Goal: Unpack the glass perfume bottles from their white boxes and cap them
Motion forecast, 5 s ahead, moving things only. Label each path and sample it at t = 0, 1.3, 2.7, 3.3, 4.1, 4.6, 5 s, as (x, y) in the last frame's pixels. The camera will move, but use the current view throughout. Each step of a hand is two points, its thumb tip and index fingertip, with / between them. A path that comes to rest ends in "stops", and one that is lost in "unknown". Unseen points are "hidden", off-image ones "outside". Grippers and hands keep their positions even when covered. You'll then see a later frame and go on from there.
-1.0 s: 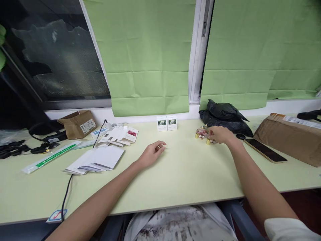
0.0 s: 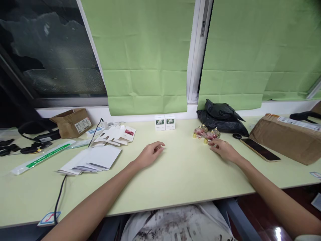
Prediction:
white perfume box with green flower picture: (160, 124) (160, 124) (164, 145) (164, 144) (164, 146) (160, 142) (160, 142)
left hand: (163, 148)/(165, 147) (161, 147)/(162, 146) (166, 156)/(164, 138) (166, 154)/(163, 137) (166, 153)/(165, 138) (164, 149)/(158, 135) (163, 150)/(159, 135)
right hand: (212, 148)/(209, 146) (168, 129)/(166, 128) (170, 142)/(164, 138) (169, 141)/(166, 137) (172, 145)/(167, 139) (174, 144)/(167, 143) (172, 140)/(170, 144)

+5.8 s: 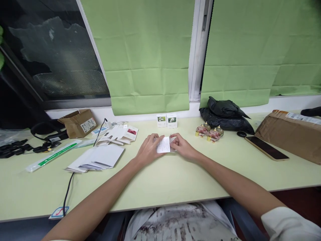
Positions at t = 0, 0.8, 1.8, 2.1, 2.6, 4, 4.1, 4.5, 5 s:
white perfume box with green flower picture: (164, 145) (163, 144) (155, 136) (157, 135) (158, 136) (158, 136) (159, 137) (161, 138) (161, 141)
white cardboard inner liner: (172, 143) (174, 143) (183, 139) stops
left hand: (165, 152)/(165, 137) (164, 153)/(164, 137) (154, 133)/(154, 132) (155, 136)/(157, 132) (157, 139)/(158, 131) (155, 134)/(156, 131) (156, 135)/(157, 131) (156, 135)/(160, 134) (159, 138)/(160, 137)
right hand: (170, 145)/(170, 139) (177, 143)/(179, 142) (168, 142)/(168, 145) (170, 139)/(167, 142) (171, 142)/(167, 143) (171, 145)/(168, 141) (170, 146)/(168, 141) (166, 151)/(165, 143) (170, 142)/(169, 144)

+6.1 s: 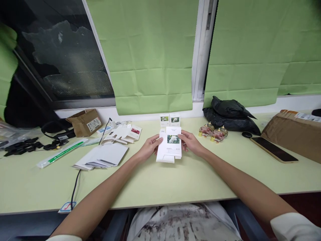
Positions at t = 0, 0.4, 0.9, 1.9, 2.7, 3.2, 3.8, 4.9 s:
white perfume box with green flower picture: (170, 144) (164, 131) (135, 132) stops
white cardboard inner liner: (186, 139) (186, 139) (186, 139) (186, 139) (177, 142) (178, 149) (177, 149) (162, 143)
round greenish glass perfume bottle: hidden hidden hidden hidden hidden (172, 142) (175, 141) (181, 138)
left hand: (164, 139)/(167, 137) (159, 137)/(157, 130) (141, 132)/(137, 131) (143, 138)/(142, 138) (168, 150)/(166, 138) (172, 155)/(170, 152) (172, 151)/(170, 153) (157, 134)/(157, 139)
right hand: (177, 136)/(175, 138) (182, 130)/(181, 131) (182, 131)/(181, 132) (183, 135)/(182, 135) (187, 136)/(184, 132) (180, 136)/(180, 134) (177, 146)/(176, 134) (176, 148)/(172, 147)

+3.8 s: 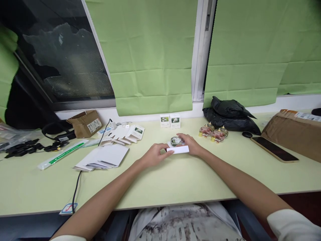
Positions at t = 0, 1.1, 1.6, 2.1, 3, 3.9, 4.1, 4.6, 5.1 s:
white cardboard inner liner: (178, 149) (162, 144) (164, 144) (169, 145) (169, 144) (122, 151) (119, 151) (122, 155) (122, 155)
round greenish glass perfume bottle: (176, 141) (182, 138) stops
clear perfume bottle cap: (181, 143) (181, 143) hidden hidden hidden hidden hidden hidden (189, 138)
left hand: (173, 151)/(171, 154) (157, 135)/(158, 139) (163, 139)/(162, 149) unknown
right hand: (177, 147)/(176, 135) (177, 148)/(173, 148) (174, 143)/(174, 141) (177, 137)/(178, 137) (176, 141)/(177, 133) (179, 140)/(177, 135) (182, 139)/(181, 135) (188, 142)/(188, 138) (189, 139)/(188, 138)

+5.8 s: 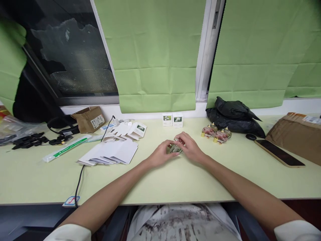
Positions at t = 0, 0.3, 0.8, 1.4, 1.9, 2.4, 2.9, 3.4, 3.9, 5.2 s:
round greenish glass perfume bottle: (175, 149) (175, 150) (175, 150) (175, 149) (175, 152) (170, 149) (171, 149) (170, 146) (167, 144) (172, 148)
right hand: (176, 141)/(176, 142) (174, 144)/(175, 143) (178, 136)/(178, 137) (182, 143)/(181, 143) (183, 140)/(180, 137) (179, 143)/(171, 139) (179, 145)/(175, 144) (177, 145)/(177, 147) (190, 135)/(185, 134) (177, 142)/(176, 143)

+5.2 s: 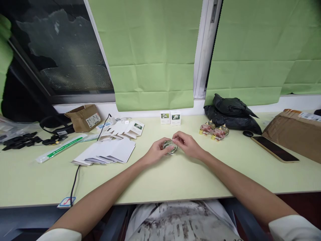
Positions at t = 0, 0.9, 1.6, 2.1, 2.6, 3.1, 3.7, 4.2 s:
round greenish glass perfume bottle: (170, 147) (201, 131) (201, 132) (202, 130) stops
clear perfume bottle cap: (180, 141) (180, 141) (180, 141) (180, 141) (186, 137) (190, 134) (194, 131) (192, 132)
left hand: (174, 147)/(175, 143) (166, 138)/(166, 135) stops
right hand: (174, 140)/(174, 141) (201, 124)/(202, 125) (201, 125)/(203, 125) (193, 128)/(193, 126) (187, 137)/(187, 136) (197, 132)/(194, 132) (199, 135)/(194, 134) (199, 137)/(193, 133)

